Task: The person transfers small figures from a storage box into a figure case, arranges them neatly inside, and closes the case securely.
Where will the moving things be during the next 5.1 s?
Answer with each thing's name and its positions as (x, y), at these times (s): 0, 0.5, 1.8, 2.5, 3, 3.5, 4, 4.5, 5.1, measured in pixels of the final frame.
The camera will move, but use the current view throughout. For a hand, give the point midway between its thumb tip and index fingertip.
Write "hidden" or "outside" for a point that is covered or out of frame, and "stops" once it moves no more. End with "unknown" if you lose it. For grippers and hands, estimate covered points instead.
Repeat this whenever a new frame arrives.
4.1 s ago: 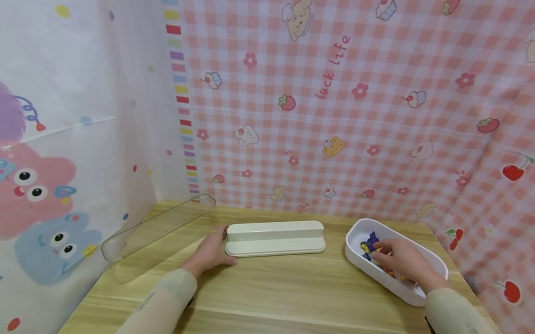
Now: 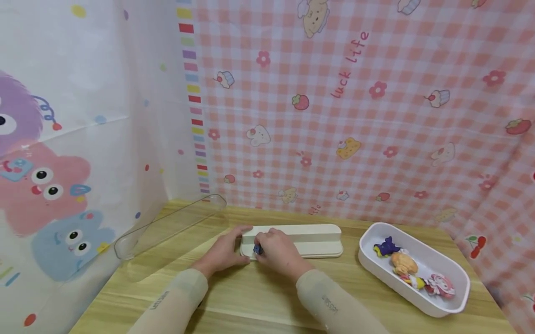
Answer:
right hand: (256, 245) (250, 245) (252, 243) (329, 218) (387, 235) (383, 244) (380, 247) stops

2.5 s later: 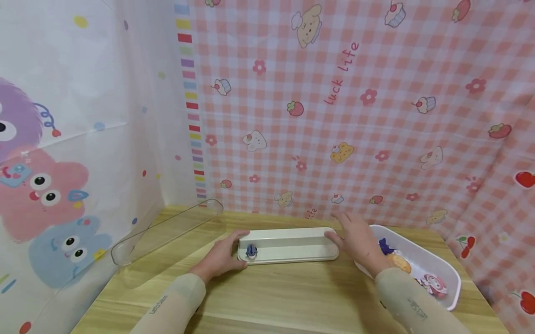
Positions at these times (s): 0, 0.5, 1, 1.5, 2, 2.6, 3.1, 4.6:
purple and yellow figure: (385, 247) (385, 247) (379, 249) (377, 250) (371, 251) (372, 252) (369, 250) (368, 253)
right hand: (325, 220) (381, 237) (378, 246) (375, 248) (372, 251) (372, 251) (367, 251) (362, 247)

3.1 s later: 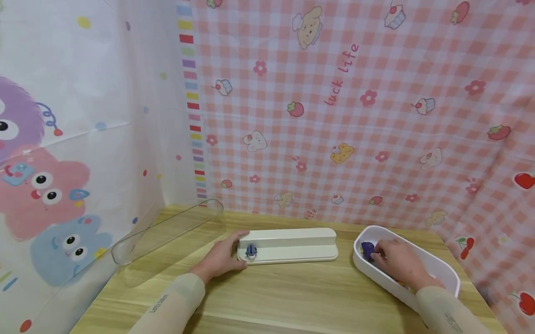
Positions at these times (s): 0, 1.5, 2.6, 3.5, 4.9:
purple and yellow figure: (369, 250) (368, 253) (376, 248) (377, 250) (269, 245)
right hand: (367, 252) (362, 248) (368, 248) (370, 247) (267, 242)

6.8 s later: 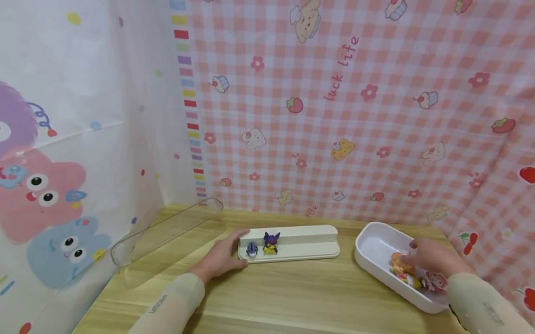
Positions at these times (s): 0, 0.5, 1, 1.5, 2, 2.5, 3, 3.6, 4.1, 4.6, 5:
orange-haired figure: (400, 263) (390, 260) (387, 254) (388, 253) (391, 255) (390, 255) (393, 255) (388, 243) (355, 232) (308, 239) (294, 241)
right hand: (395, 249) (381, 254) (380, 251) (379, 245) (385, 242) (385, 240) (387, 244) (383, 234) (350, 225) (307, 231) (291, 235)

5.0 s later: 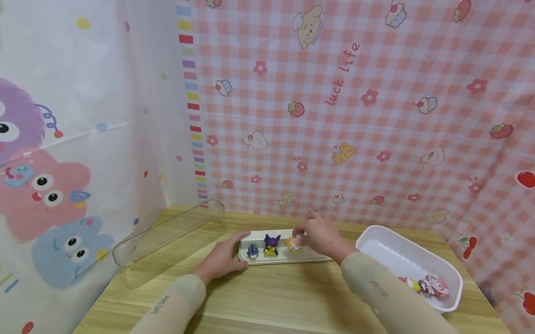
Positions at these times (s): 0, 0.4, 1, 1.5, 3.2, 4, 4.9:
pink and white figure: (434, 286) (434, 286) (434, 286) (434, 286) (433, 283) (423, 267) (409, 256)
right hand: (292, 237) (289, 237) (288, 237) (289, 236) (425, 276) (413, 265) (395, 253)

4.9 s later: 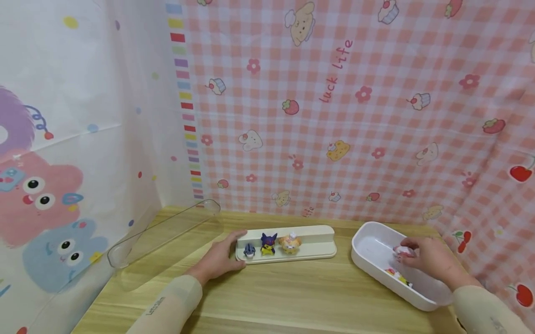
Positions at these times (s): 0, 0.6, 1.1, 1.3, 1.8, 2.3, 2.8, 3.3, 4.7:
pink and white figure: (405, 252) (339, 234) (316, 242) stops
red, white and yellow figure: (398, 276) (398, 276) (398, 276) (398, 276) (398, 276) (398, 276) (398, 276) hidden (388, 264)
right hand: (391, 249) (332, 232) (309, 240) (308, 241) (307, 241) (307, 240) (306, 239) (328, 230) (383, 259)

